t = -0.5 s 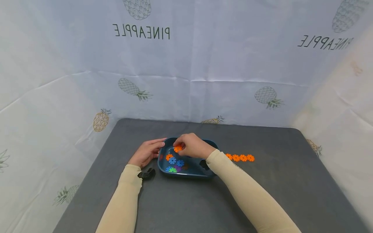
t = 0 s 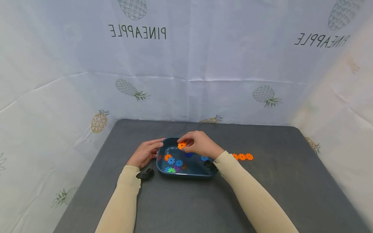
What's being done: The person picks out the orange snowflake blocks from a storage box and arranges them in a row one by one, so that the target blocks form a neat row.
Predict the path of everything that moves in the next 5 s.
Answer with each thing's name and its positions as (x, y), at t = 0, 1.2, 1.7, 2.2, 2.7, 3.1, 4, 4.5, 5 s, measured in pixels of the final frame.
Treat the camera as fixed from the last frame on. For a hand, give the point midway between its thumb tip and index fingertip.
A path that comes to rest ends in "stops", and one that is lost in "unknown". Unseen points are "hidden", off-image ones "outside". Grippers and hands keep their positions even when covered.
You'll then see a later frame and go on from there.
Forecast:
orange snowflake block: (182, 146) (239, 147) (255, 152) (258, 154) stops
right hand: (180, 147) (238, 148) (255, 153) (257, 156) (258, 156) (258, 156) (178, 146) (163, 159) (163, 158)

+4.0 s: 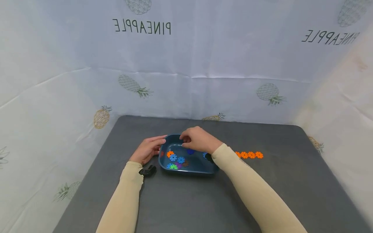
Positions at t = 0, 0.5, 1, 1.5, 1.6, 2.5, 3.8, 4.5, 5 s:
orange snowflake block: (170, 154) (170, 154) (169, 154) (170, 152) (170, 150) (172, 146) (229, 142) (260, 147) (266, 152)
right hand: (181, 144) (166, 156) (166, 155) (165, 154) (166, 154) (169, 149) (230, 144) (262, 149) (268, 154)

